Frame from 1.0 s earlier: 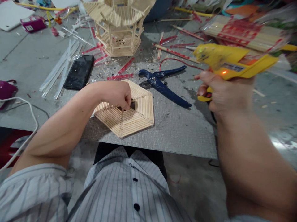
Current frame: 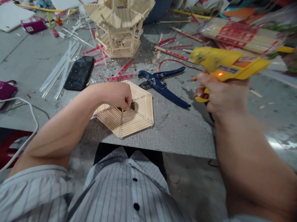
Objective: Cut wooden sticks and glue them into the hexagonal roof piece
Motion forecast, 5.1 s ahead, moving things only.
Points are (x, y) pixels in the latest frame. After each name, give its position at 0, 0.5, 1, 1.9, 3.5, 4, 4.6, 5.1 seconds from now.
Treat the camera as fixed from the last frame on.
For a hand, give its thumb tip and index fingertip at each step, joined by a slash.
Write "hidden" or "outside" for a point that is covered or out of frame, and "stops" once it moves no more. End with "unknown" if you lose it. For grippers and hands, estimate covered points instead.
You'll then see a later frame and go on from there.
yellow hot glue gun: (222, 65) (222, 65) (226, 63) (236, 71) hidden (223, 82) stops
left hand: (126, 109)/(125, 111) (126, 109)/(125, 111) (118, 88)/(116, 85) (114, 93)/(115, 86) (121, 97)/(130, 87) unknown
right hand: (196, 78)/(205, 74) (194, 77)/(206, 73) (201, 77)/(210, 71) (223, 79)/(227, 76) unknown

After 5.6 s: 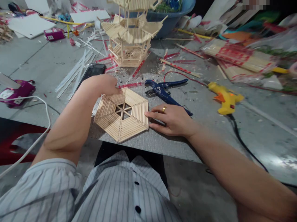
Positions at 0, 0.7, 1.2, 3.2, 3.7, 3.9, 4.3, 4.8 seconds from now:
short wooden stick: hidden hidden hidden (196, 43) (147, 92) (146, 98) (144, 104) (142, 106)
left hand: (121, 94)/(114, 90) (126, 84)/(123, 82) (127, 88)/(123, 89) unknown
right hand: (150, 124)/(144, 115) (176, 87)/(170, 86) unknown

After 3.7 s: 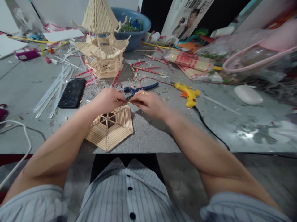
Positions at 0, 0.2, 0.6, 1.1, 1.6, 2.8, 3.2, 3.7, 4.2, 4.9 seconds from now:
blue cutting pliers: (135, 91) (135, 91) (135, 91) (135, 91) (135, 91) (135, 91) (135, 91) (135, 91) (139, 95) (150, 65)
short wooden stick: (127, 101) (127, 106) (126, 112) (125, 114) (125, 114) (124, 117) (126, 110) (130, 99) (125, 82) (126, 77)
left hand: (125, 103)/(127, 105) (124, 111)/(122, 112) (121, 120)/(117, 123) (120, 123)/(117, 125) (121, 123)/(115, 125) (114, 125)/(111, 127) (118, 116)/(117, 118) (122, 104)/(118, 108) (124, 88)/(119, 92) (123, 88)/(120, 92)
right hand: (132, 102)/(127, 105) (131, 106)/(126, 108) (129, 112)/(125, 112) (128, 116)/(125, 118) (129, 116)/(126, 117) (127, 118)/(125, 118) (130, 110)/(128, 112) (135, 97)/(133, 98) (139, 106)/(147, 101) (158, 77)/(151, 88)

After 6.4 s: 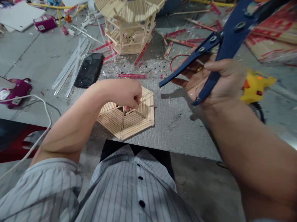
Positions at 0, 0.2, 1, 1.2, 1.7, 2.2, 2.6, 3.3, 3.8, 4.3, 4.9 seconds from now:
blue cutting pliers: (233, 34) (233, 35) (231, 35) (230, 34) (241, 27) (243, 21) (266, 16) (290, 12) outside (226, 25) (169, 67)
short wooden stick: (146, 98) (145, 100) (143, 106) (143, 106) (150, 88) (167, 77) (174, 75) (177, 74) (178, 74) (157, 35) (169, 48)
left hand: (133, 108)/(130, 112) (133, 109)/(128, 113) (130, 110)/(128, 113) (130, 110)/(128, 114) (136, 99)/(134, 102) (156, 97)/(152, 97) (162, 95)/(157, 96) (168, 91)/(160, 97) (170, 88)/(161, 96) (145, 55)/(144, 61) (151, 65)/(148, 71)
right hand: (205, 68)/(203, 64) (204, 68)/(202, 65) (204, 69)/(204, 65) (202, 70)/(203, 64) (198, 66)/(203, 61) (172, 74)/(171, 73) (173, 72)/(178, 70) (181, 66)/(186, 67) (184, 65)/(187, 67) (184, 70)/(191, 51) (169, 86)/(169, 61)

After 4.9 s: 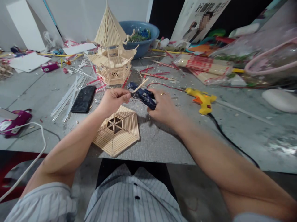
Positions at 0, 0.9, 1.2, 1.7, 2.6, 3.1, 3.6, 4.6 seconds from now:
blue cutting pliers: (144, 96) (142, 99) (142, 99) (139, 96) (137, 101) (137, 100) (150, 81) (147, 89)
short wooden stick: (140, 86) (141, 89) (141, 89) (129, 91) (126, 98) (125, 99) (137, 100) (135, 103)
left hand: (131, 96)/(130, 100) (131, 98)/(127, 103) (131, 98)/(128, 103) (128, 95)/(127, 100) (125, 102)/(122, 105) (124, 102)/(122, 105) unknown
right hand: (148, 108)/(144, 91) (146, 111)/(143, 98) (147, 111)/(144, 102) (144, 107)/(147, 106) (140, 108)/(143, 109) (137, 109)/(143, 109) (139, 99)/(140, 100) (139, 104)/(139, 102)

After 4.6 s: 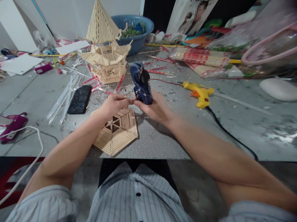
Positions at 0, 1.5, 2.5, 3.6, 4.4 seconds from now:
blue cutting pliers: (142, 86) (136, 95) (136, 97) (135, 95) (135, 95)
short wooden stick: (131, 101) hidden hidden (123, 97) (127, 94)
left hand: (132, 102)/(127, 108) (121, 128)/(115, 131) (118, 129)/(112, 132) (119, 101)/(119, 102) (123, 100)/(124, 96)
right hand: (135, 102)/(135, 100) (137, 110)/(136, 102) (137, 110)/(134, 102) (140, 106)/(134, 91) (140, 106)/(134, 94)

